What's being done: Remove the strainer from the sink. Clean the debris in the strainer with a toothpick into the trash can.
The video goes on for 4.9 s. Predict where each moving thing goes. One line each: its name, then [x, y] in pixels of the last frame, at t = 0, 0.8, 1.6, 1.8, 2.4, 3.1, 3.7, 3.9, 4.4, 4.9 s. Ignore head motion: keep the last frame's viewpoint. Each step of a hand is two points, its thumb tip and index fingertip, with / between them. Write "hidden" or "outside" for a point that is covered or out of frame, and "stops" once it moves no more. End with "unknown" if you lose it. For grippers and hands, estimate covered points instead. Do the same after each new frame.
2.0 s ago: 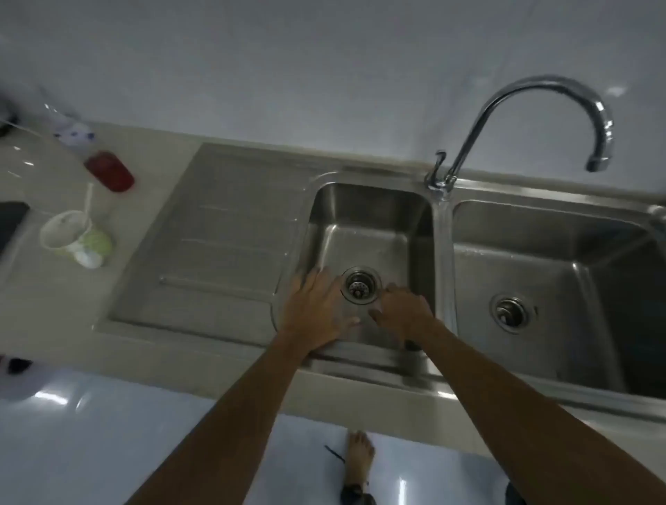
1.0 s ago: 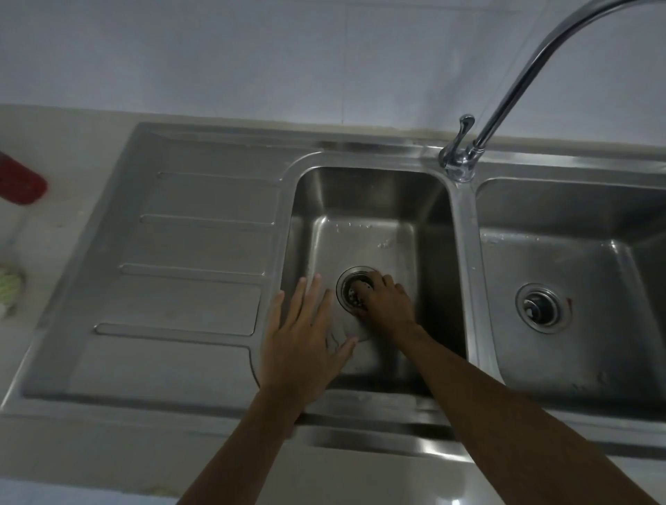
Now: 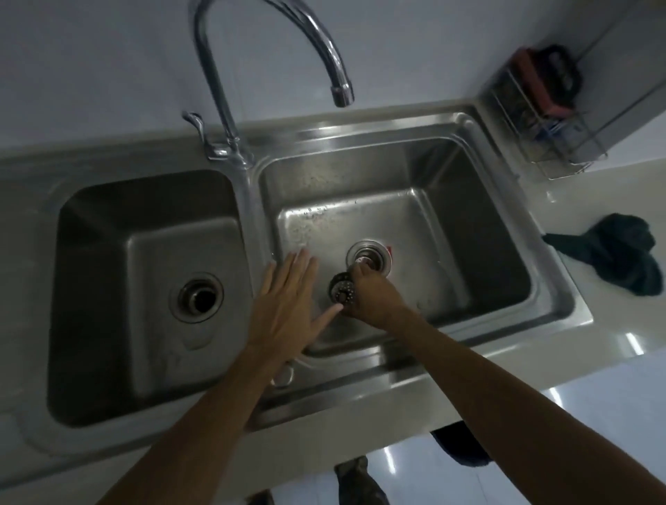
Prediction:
perforated metal sink strainer: [367, 258] [367, 258] [367, 260] [370, 259] [383, 289] [392, 288] [400, 288] [400, 288] [392, 289] [662, 299]
thin red toothpick: hidden hidden hidden hidden hidden [590, 148] [590, 143] [541, 156] [428, 258] outside
left hand: [339, 302]/[311, 256] [370, 307]/[344, 259] [385, 292]/[353, 247] [382, 295]/[347, 252] [376, 314]/[349, 264] [577, 221]/[543, 162] [498, 232]/[470, 194] [386, 262]/[364, 228] [390, 305]/[393, 266] [642, 330]/[664, 257]
right hand: [340, 311]/[352, 272] [377, 291]/[376, 256] [371, 276]/[363, 256] [376, 278]/[370, 236] [387, 306]/[385, 264] [589, 172]/[616, 140] [598, 144]/[596, 149] [561, 155]/[549, 161] [431, 263]/[429, 257] outside

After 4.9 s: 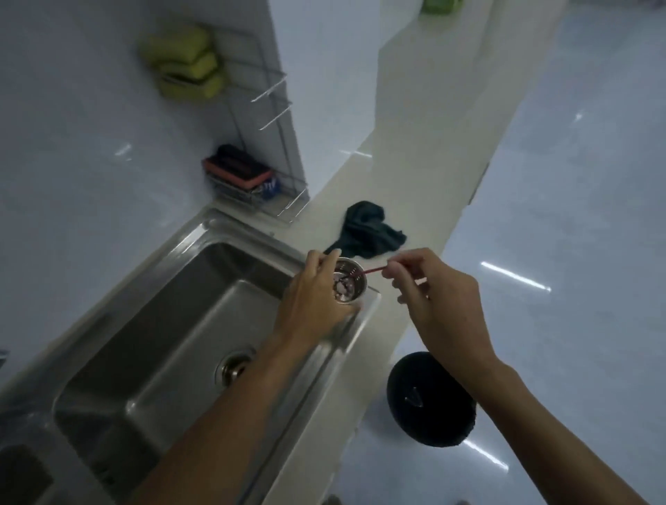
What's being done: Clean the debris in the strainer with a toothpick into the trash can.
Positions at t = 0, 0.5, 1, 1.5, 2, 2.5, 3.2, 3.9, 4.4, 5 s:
perforated metal sink strainer: [346, 281] [509, 351] [447, 397] [437, 397] [433, 395] [435, 396] [430, 396] [437, 392] stops
thin red toothpick: [383, 269] [528, 365] [457, 406] [446, 406] stops
left hand: [365, 301]/[338, 248] [520, 369]/[492, 335] [445, 413]/[437, 385] [429, 411]/[429, 389] [428, 408]/[427, 386] [427, 406]/[428, 385] [421, 406]/[423, 386] [429, 401]/[431, 381] [430, 403]/[433, 383] [432, 396]/[426, 387]
right hand: [391, 266]/[390, 261] [530, 368]/[528, 367] [461, 407]/[458, 405] [451, 406]/[447, 404] stops

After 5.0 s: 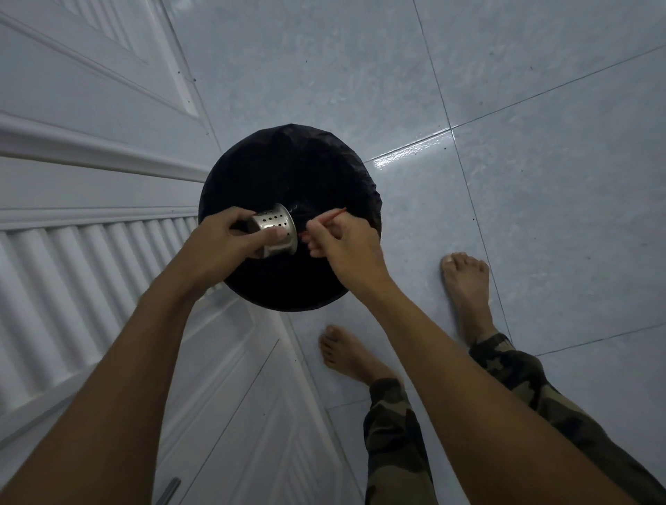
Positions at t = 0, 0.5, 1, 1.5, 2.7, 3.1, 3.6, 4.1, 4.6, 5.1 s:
perforated metal sink strainer: [274, 231] [274, 239] [273, 239] [262, 239] hidden hidden outside outside outside hidden
left hand: [278, 233]/[266, 221] [279, 242]/[268, 228] [278, 243]/[265, 227] [277, 259]/[247, 229] unknown

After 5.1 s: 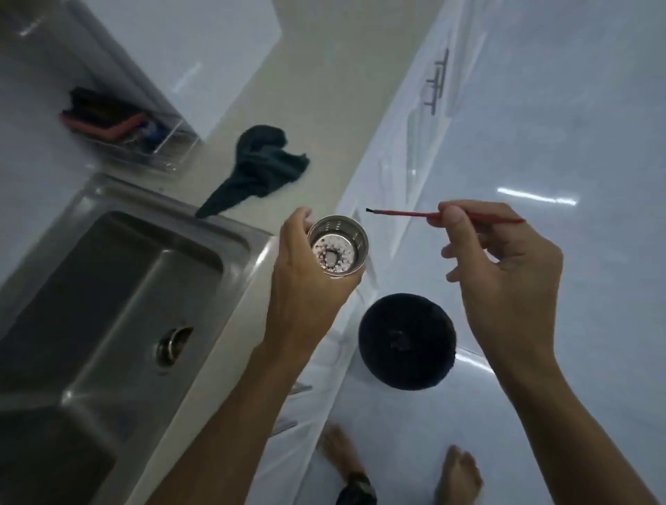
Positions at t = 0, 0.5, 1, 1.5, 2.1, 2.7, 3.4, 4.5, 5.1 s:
perforated metal sink strainer: [337, 247] [424, 327] [406, 340] [395, 336] [384, 339] [392, 338] [398, 339] [397, 340] [394, 343]
thin red toothpick: [442, 216] [447, 347] [420, 353] [405, 346] [402, 353] [415, 351] [418, 348] [416, 352] [412, 354]
left hand: [368, 271]/[314, 211] [427, 345]/[424, 316] [405, 354]/[408, 330] [394, 351]/[400, 327] [384, 353]/[390, 327] [392, 348]/[393, 328] [401, 344]/[400, 333] [397, 348]/[399, 329] [394, 350]/[395, 332]
right hand: [461, 209]/[451, 204] [453, 348]/[448, 345] [425, 353]/[422, 350] [412, 346]/[410, 344] [407, 353]/[405, 350] [420, 350]/[417, 348] [420, 347]/[416, 346] [419, 349]/[414, 349] [416, 352]/[413, 350]

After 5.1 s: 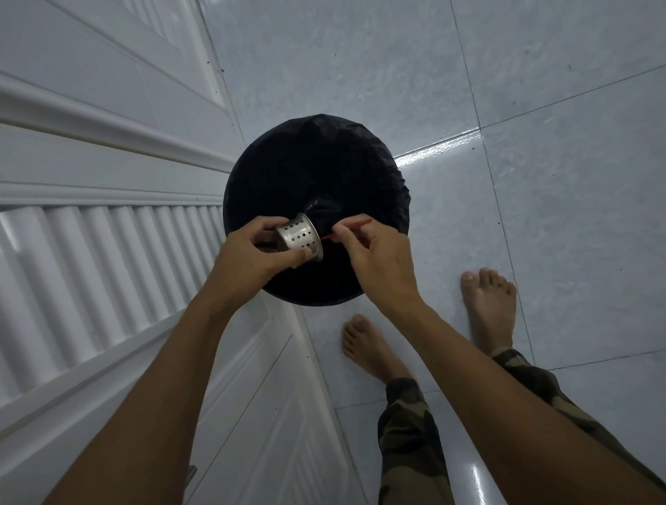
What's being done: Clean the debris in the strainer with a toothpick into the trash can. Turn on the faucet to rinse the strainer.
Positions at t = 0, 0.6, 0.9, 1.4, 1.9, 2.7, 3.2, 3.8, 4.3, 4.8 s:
perforated metal sink strainer: [300, 238] [296, 248] [283, 218] hidden hidden outside outside stops
thin red toothpick: [337, 233] [356, 215] [388, 172] hidden hidden hidden hidden hidden hidden hidden
left hand: [306, 253]/[289, 220] [318, 274]/[284, 232] [330, 243]/[254, 195] unknown
right hand: [340, 225]/[336, 225] [368, 212]/[363, 202] [409, 168]/[394, 150] unknown

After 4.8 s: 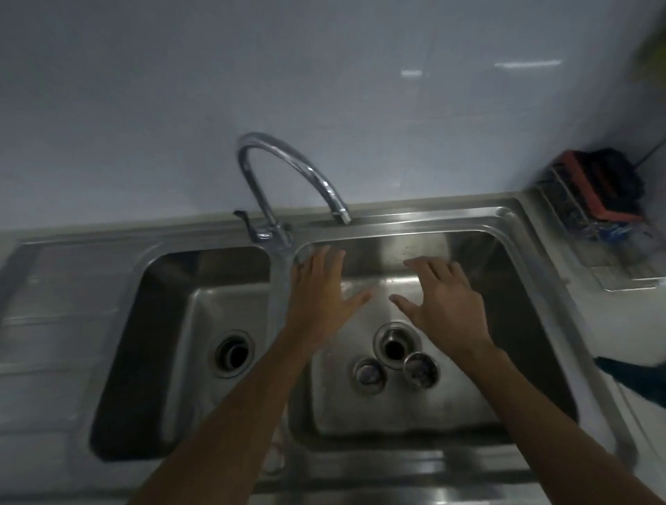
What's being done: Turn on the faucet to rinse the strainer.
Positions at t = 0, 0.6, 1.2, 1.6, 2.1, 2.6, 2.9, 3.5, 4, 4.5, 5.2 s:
perforated metal sink strainer: [368, 375] [368, 375] [370, 368] [392, 343] [388, 328] [397, 318] [396, 325] [409, 323] [402, 324] [395, 330] [392, 348]
left hand: [373, 290]/[339, 249] [284, 260]/[248, 219] [271, 241]/[240, 200] [278, 239]/[248, 204] [337, 320]/[319, 288] [334, 320]/[318, 297] stops
right hand: [394, 303]/[410, 269] [356, 378]/[358, 332] [369, 376]/[371, 352] [373, 358]/[402, 325] [370, 338]/[395, 307] [379, 328]/[402, 302] [379, 339]/[401, 309] [392, 316]/[411, 315] [406, 311]/[387, 321] [392, 319]/[395, 320] [378, 368]/[392, 325]

